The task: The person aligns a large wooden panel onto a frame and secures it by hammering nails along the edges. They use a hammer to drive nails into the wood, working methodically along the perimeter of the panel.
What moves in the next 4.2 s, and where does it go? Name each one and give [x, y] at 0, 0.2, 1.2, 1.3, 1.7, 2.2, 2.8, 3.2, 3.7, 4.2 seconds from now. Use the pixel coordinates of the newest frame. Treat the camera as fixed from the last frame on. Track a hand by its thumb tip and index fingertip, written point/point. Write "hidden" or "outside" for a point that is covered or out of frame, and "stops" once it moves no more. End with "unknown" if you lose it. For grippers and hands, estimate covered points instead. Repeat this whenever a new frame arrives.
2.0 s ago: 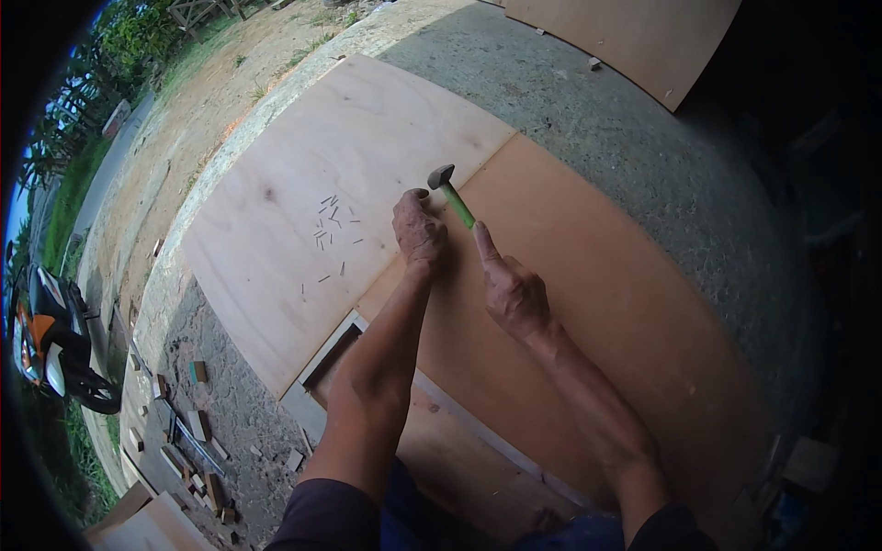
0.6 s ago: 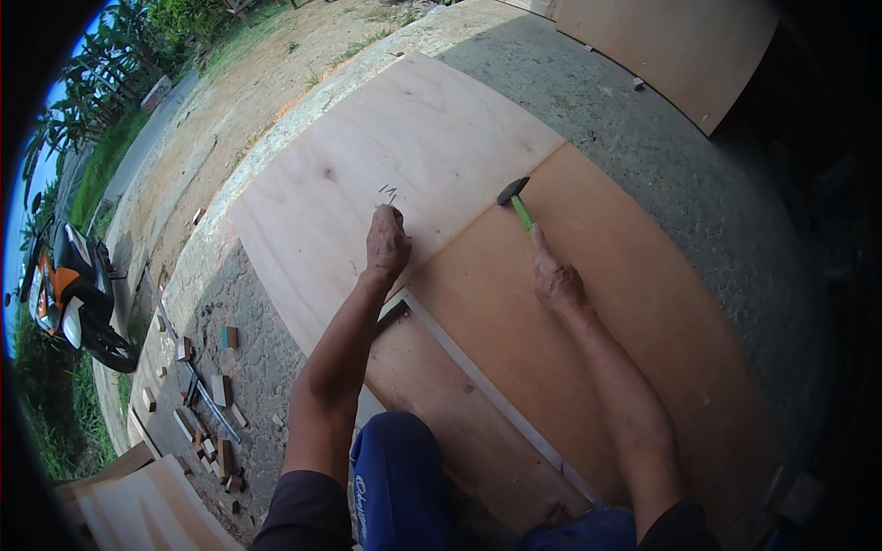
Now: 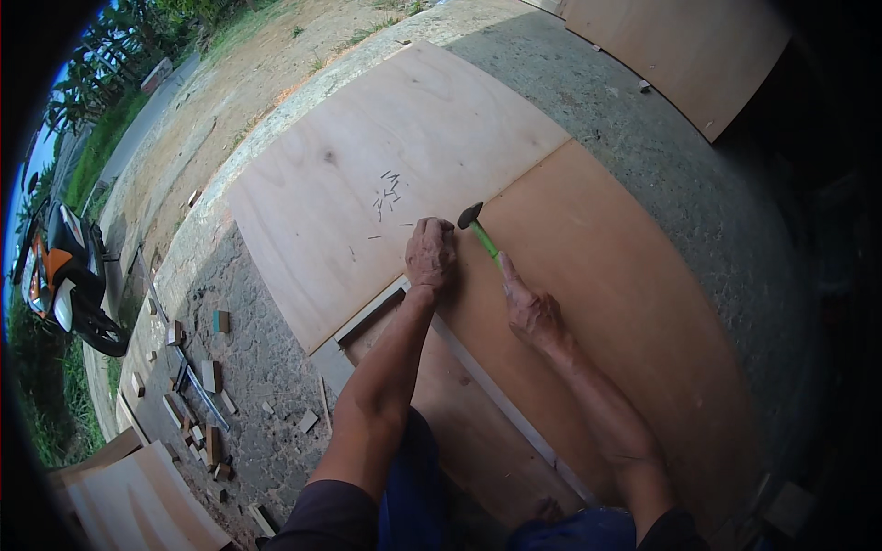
hammer with green handle: [484, 237] [484, 235] [473, 244] [472, 226] [467, 235] [529, 292] [708, 467] [728, 483] [688, 486] outside
left hand: [447, 232]/[446, 228] [453, 234]/[450, 229] [435, 234]/[436, 223] [434, 234]/[435, 223] [433, 231]/[434, 223] [439, 230]/[441, 218] [377, 224]/[374, 222] [349, 214]/[343, 214] [346, 200]/[349, 191] [693, 425]/[690, 418]
right hand: [510, 294]/[508, 254] [510, 289]/[507, 248] [500, 288]/[500, 247] [498, 288]/[496, 245] [506, 298]/[494, 251] [559, 345]/[556, 304] [687, 509]/[706, 482] [699, 528]/[729, 500] [663, 513]/[688, 494] outside

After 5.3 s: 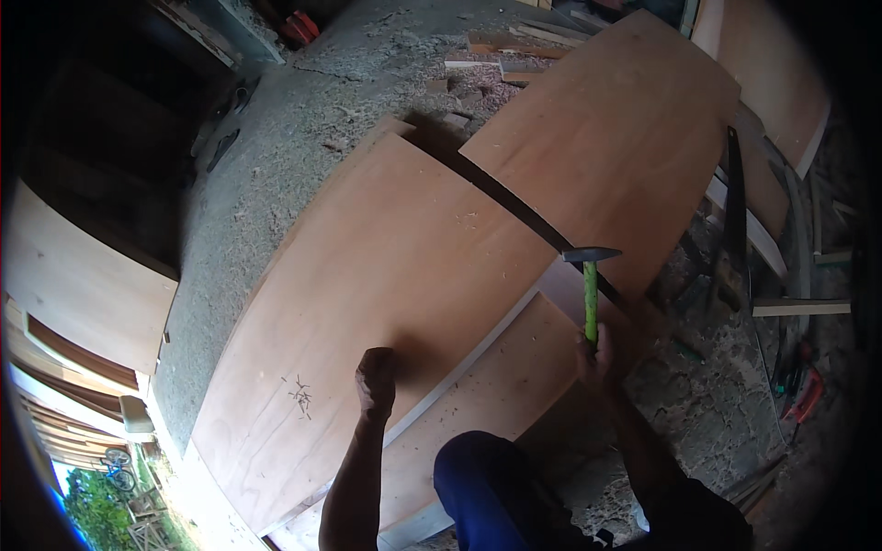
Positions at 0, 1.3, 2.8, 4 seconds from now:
hammer with green handle: [590, 287] [589, 253] [563, 310] [474, 202]
left hand: [389, 356]/[390, 349] [331, 211]/[331, 210] [352, 191]/[347, 186] [399, 139]/[399, 141]
right hand: [578, 338]/[585, 333] [576, 295]/[595, 275] [541, 332]/[539, 333] [471, 245]/[482, 224]

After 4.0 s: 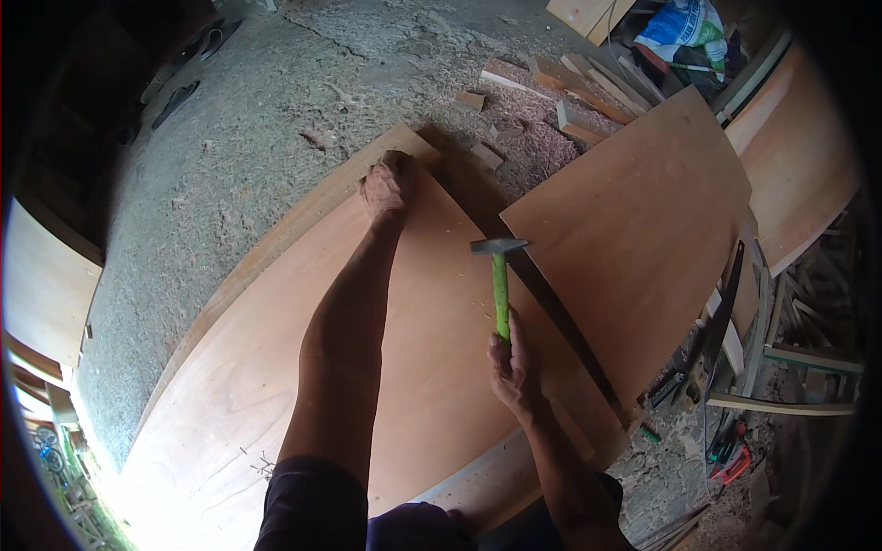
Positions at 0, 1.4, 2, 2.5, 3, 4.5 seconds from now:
hammer with green handle: [500, 282] [424, 148] [430, 196] [461, 259] [457, 257] [163, 387]
left hand: [410, 159]/[406, 159] [404, 163]/[394, 155] [406, 167]/[392, 146] [411, 374]/[405, 343] [261, 471]/[260, 466] [189, 365]/[184, 366]
right hand: [491, 337]/[503, 309] [446, 213]/[449, 163] [458, 274]/[449, 221] [479, 311]/[476, 273] [478, 288]/[469, 256] [206, 422]/[180, 396]

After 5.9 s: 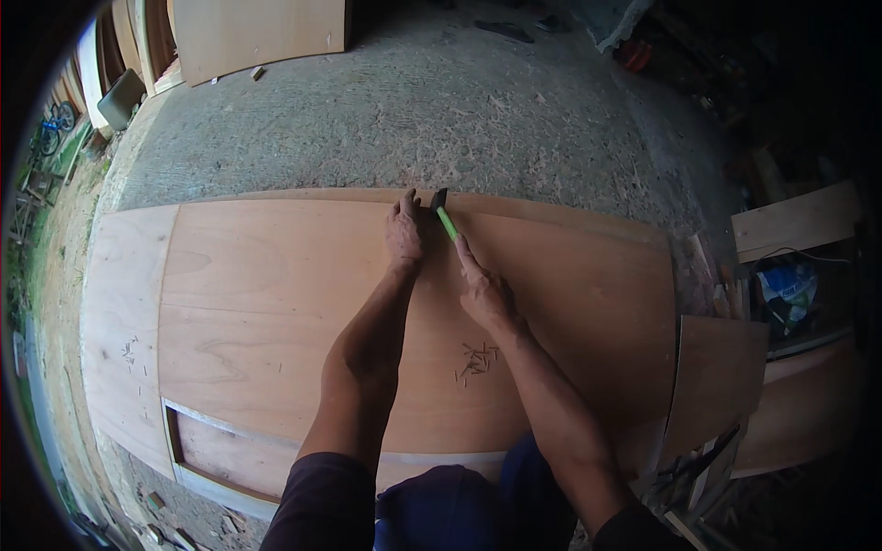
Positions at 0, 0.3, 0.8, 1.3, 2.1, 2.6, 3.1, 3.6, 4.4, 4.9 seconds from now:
hammer with green handle: [446, 220] [480, 244] [485, 239] [490, 247] [386, 209] [371, 201] [369, 205] [366, 213] [413, 223] [431, 225]
small metal nail: hidden hidden hidden [350, 224] [362, 206] [360, 206] hidden hidden hidden hidden
left hand: [421, 215]/[416, 196] [433, 310]/[439, 300] [456, 343]/[461, 330] [347, 224]/[346, 218] [363, 210]/[357, 206] [357, 211]/[354, 204] [347, 213]/[336, 189] [349, 220]/[338, 193] [459, 353]/[476, 348] [339, 250]/[337, 243]
right hand: [469, 280]/[467, 234] [498, 301]/[496, 267] [493, 294]/[499, 257] [496, 295]/[503, 261] [405, 265]/[408, 224] [397, 264]/[393, 219] [397, 262]/[392, 220] [412, 267]/[391, 224] [448, 277]/[440, 240] [453, 271]/[450, 235]

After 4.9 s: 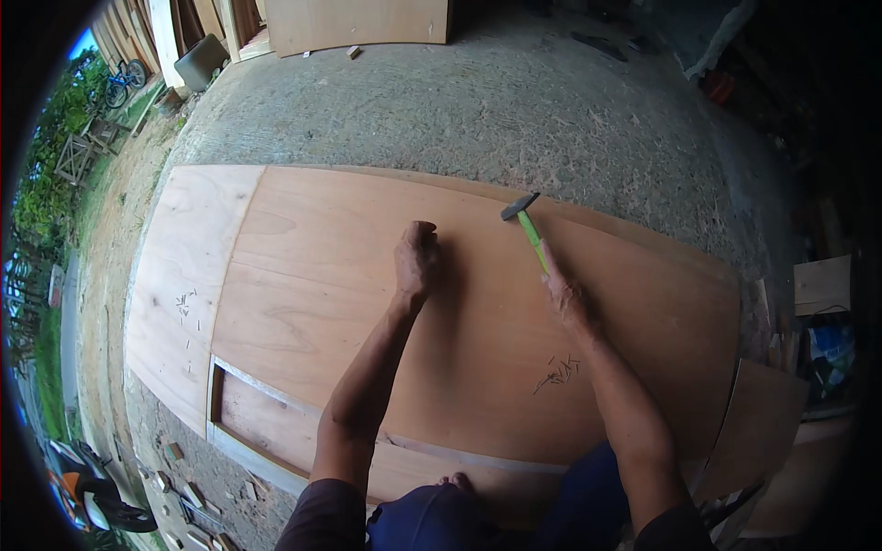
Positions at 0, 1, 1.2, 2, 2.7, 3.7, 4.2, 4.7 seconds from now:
hammer with green handle: [529, 229] [412, 178] [409, 180] [404, 187] [497, 217] [517, 225] [376, 173] [341, 165]
small metal nail: [436, 233] [391, 180] [392, 183] hidden hidden hidden hidden hidden
left hand: [434, 238]/[433, 230] [393, 187]/[391, 181] [393, 187]/[388, 181] [389, 185]/[381, 180] [487, 321]/[497, 315] [335, 186]/[333, 181] [340, 182]/[330, 173] [340, 184]/[324, 172]
right hand: [542, 278]/[547, 242] [437, 237]/[437, 195] [439, 236]/[436, 191] [434, 237]/[428, 194] [546, 275]/[521, 255] [541, 272]/[538, 234] [405, 220]/[401, 182] [385, 213]/[367, 172]

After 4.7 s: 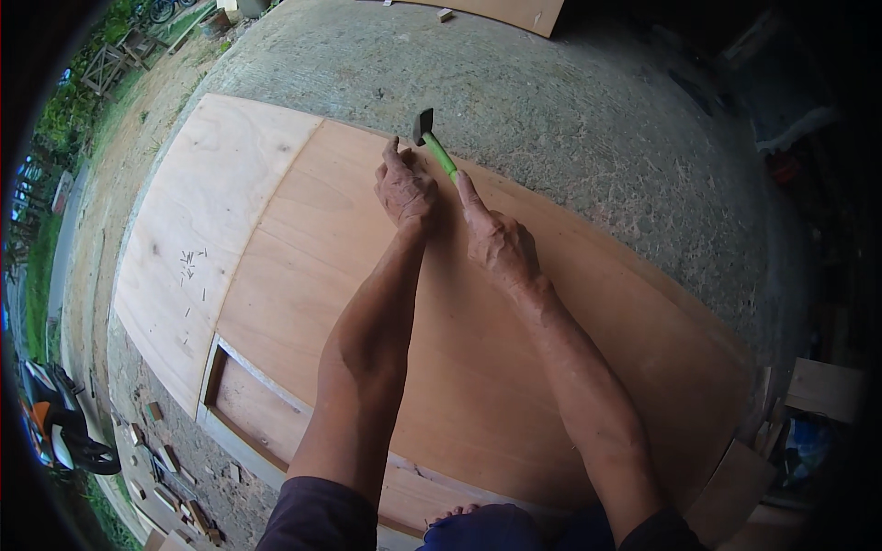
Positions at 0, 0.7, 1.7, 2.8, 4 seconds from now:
hammer with green handle: [438, 152] [442, 160] [557, 231] [575, 244] [377, 101]
left hand: [419, 168]/[403, 148] [420, 172]/[404, 153] [564, 436]/[579, 435] [363, 144]/[357, 139] [365, 149]/[346, 134]
right hand: [475, 225]/[468, 172] [475, 222]/[466, 171] [569, 298]/[581, 252] [580, 302]/[589, 258] [414, 176]/[407, 128]

